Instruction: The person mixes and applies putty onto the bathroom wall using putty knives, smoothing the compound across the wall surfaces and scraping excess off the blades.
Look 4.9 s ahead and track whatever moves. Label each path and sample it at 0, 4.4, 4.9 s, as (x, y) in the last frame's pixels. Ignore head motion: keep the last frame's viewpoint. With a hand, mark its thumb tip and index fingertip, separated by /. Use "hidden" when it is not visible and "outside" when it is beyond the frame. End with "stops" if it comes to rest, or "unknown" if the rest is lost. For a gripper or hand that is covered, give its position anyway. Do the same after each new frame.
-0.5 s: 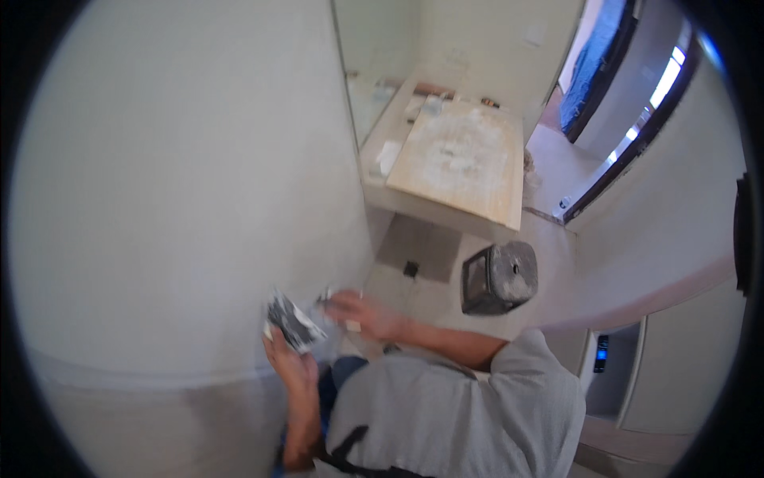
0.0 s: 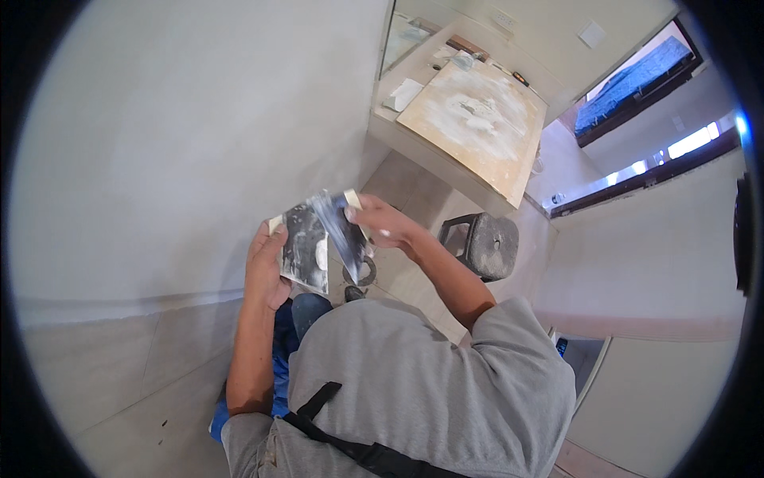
wide steel putty knife with cream handle: (303, 246) (72, 363) (63, 369)
wide steel putty knife with cream handle: (344, 232) (390, 27) hidden
left hand: (281, 225)/(289, 216) (87, 402)/(70, 396) (76, 415)/(62, 399)
right hand: (345, 211)/(333, 206) (385, 39)/(393, 24) unknown

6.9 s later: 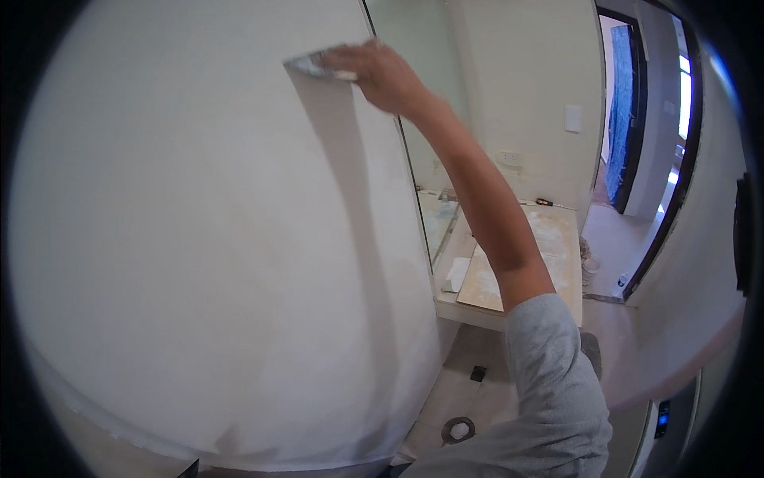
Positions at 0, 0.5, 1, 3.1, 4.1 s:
wide steel putty knife with cream handle: hidden hidden hidden (182, 456) (172, 470)
wide steel putty knife with cream handle: (318, 65) (385, 238) (412, 159) (391, 200) (401, 168)
right hand: (359, 69)/(325, 57) (406, 249)/(389, 232) (416, 165)/(416, 163) (411, 188)/(396, 194) (400, 187)/(401, 174)

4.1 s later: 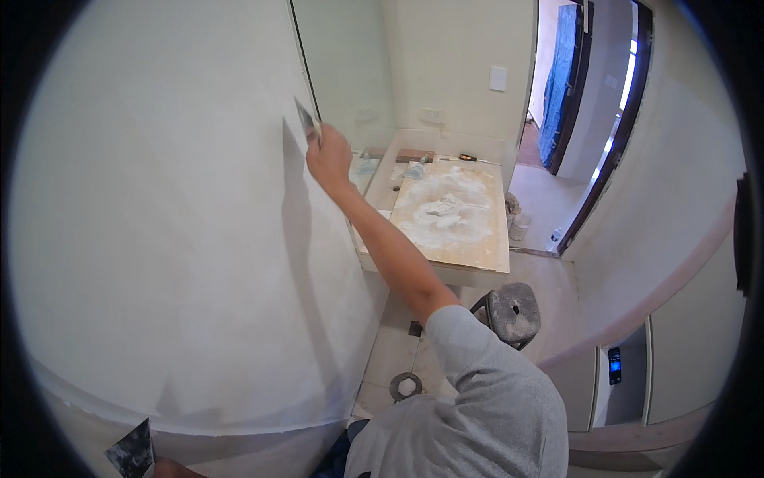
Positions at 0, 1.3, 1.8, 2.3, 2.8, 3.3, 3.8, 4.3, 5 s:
wide steel putty knife with cream handle: (308, 122) (276, 127) (293, 115) (279, 129) (296, 127) (284, 117) (317, 156) (275, 171) (296, 167)
right hand: (307, 140)/(309, 128) (284, 152)/(279, 131) (301, 108)/(303, 115) (288, 155)/(283, 132) (298, 114)/(301, 122) (297, 136)/(295, 114) (321, 136)/(325, 146) (279, 164)/(278, 153) (302, 186)/(298, 171)

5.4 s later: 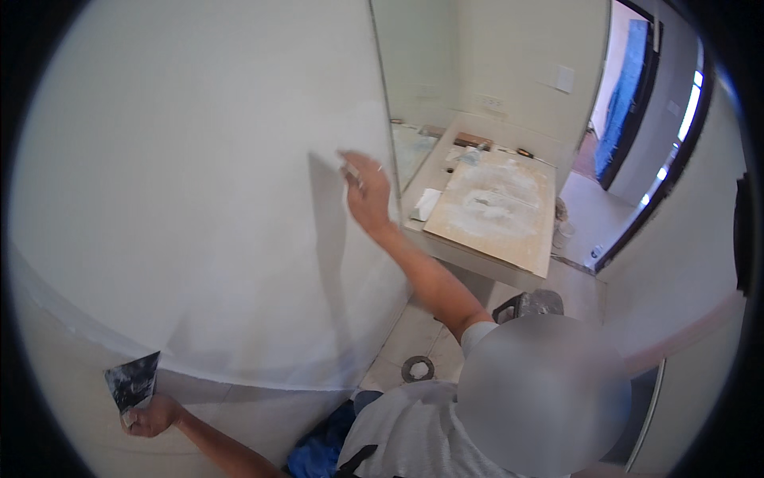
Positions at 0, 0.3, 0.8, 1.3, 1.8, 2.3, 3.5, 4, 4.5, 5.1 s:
wide steel putty knife with cream handle: (132, 384) (149, 388) (282, 380) (290, 378) (312, 354) (320, 352) (327, 359) (346, 339) (348, 327) (375, 344)
wide steel putty knife with cream handle: (347, 168) (279, 197) (266, 198) (322, 296) (373, 351) (462, 379) (466, 386) (457, 376) (472, 348) (464, 346)
left hand: (132, 419)/(125, 410) (144, 408)/(135, 405) (255, 386)/(253, 376) (275, 382)/(273, 375) (291, 358)/(286, 351) (290, 347)/(295, 340) (299, 343)/(318, 330) (322, 326)/(345, 316) (323, 317)/(338, 299) (358, 350)/(353, 326)
right hand: (345, 177)/(339, 157) (294, 219)/(276, 195) (285, 228)/(261, 204) (331, 305)/(325, 305) (385, 372)/(370, 354) (484, 380)/(466, 377) (480, 395)/(505, 365) (456, 413)/(477, 373) (477, 364)/(472, 361) (465, 359)/(459, 348)

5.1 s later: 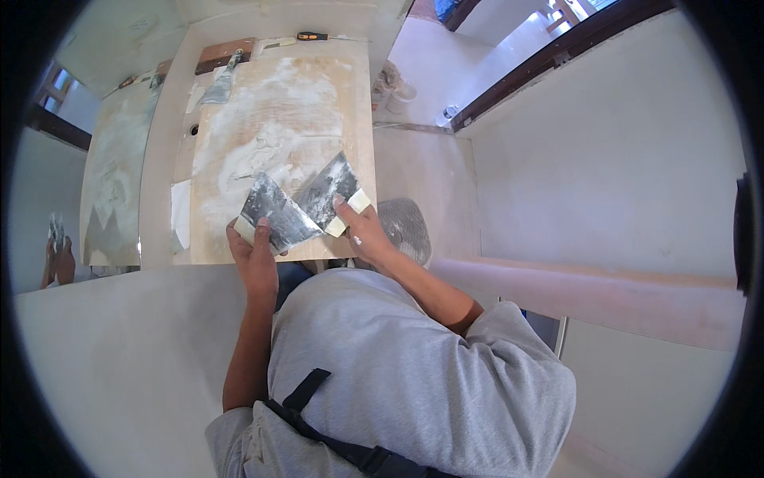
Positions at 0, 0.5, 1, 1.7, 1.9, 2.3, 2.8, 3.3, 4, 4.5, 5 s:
wide steel putty knife with cream handle: (273, 215) (287, 207) (295, 193) (314, 196) (329, 209) (310, 209) (314, 185) (300, 212) (273, 225) (295, 192) (294, 194)
wide steel putty knife with cream handle: (332, 194) (330, 201) (328, 227) (338, 211) (334, 176) (366, 186) (369, 203) (333, 220) (329, 194) (342, 160) (351, 190)
left hand: (264, 222)/(254, 212) (276, 210)/(260, 200) (284, 198)/(272, 184) (303, 196)/(289, 184) (313, 203)/(303, 189) (295, 205)/(295, 196) (303, 183)/(311, 178) (288, 212)/(277, 201) (268, 212)/(276, 207) (301, 182)/(314, 176) (287, 174)/(299, 182)
right hand: (336, 200)/(329, 198) (333, 202)/(328, 208) (329, 210)/(342, 217) (353, 220)/(340, 197) (351, 198)/(343, 178) (371, 167)/(365, 170) (368, 177)/(360, 183) (351, 246)/(335, 230) (348, 169)/(337, 176) (355, 138)/(340, 145) (353, 161)/(349, 166)

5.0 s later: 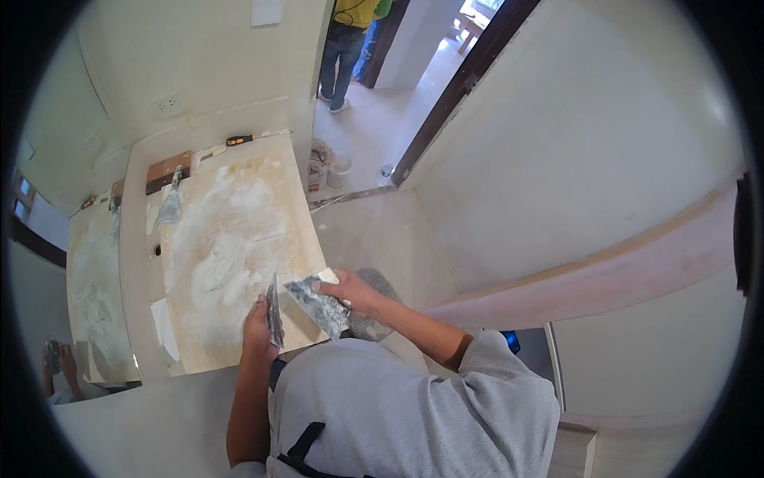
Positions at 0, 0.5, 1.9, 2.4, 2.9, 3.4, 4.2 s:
wide steel putty knife with cream handle: (273, 312) (277, 293) (274, 300) (256, 291) (259, 291) (260, 293) (250, 319)
wide steel putty knife with cream handle: (319, 302) (332, 283) (292, 281) (295, 294) (291, 279) (286, 281) (285, 297)
left hand: (262, 296)/(275, 300) (255, 287)/(252, 288) (257, 299)/(255, 290) (239, 289)/(246, 278) (245, 296)/(248, 281) (251, 299)/(251, 286) (212, 295)/(256, 270)
right hand: (314, 281)/(311, 278) (332, 267)/(332, 263) (289, 270)/(294, 261) (286, 284)/(295, 267) (290, 264)/(296, 257) (283, 271)/(290, 263) (282, 280)/(282, 272)

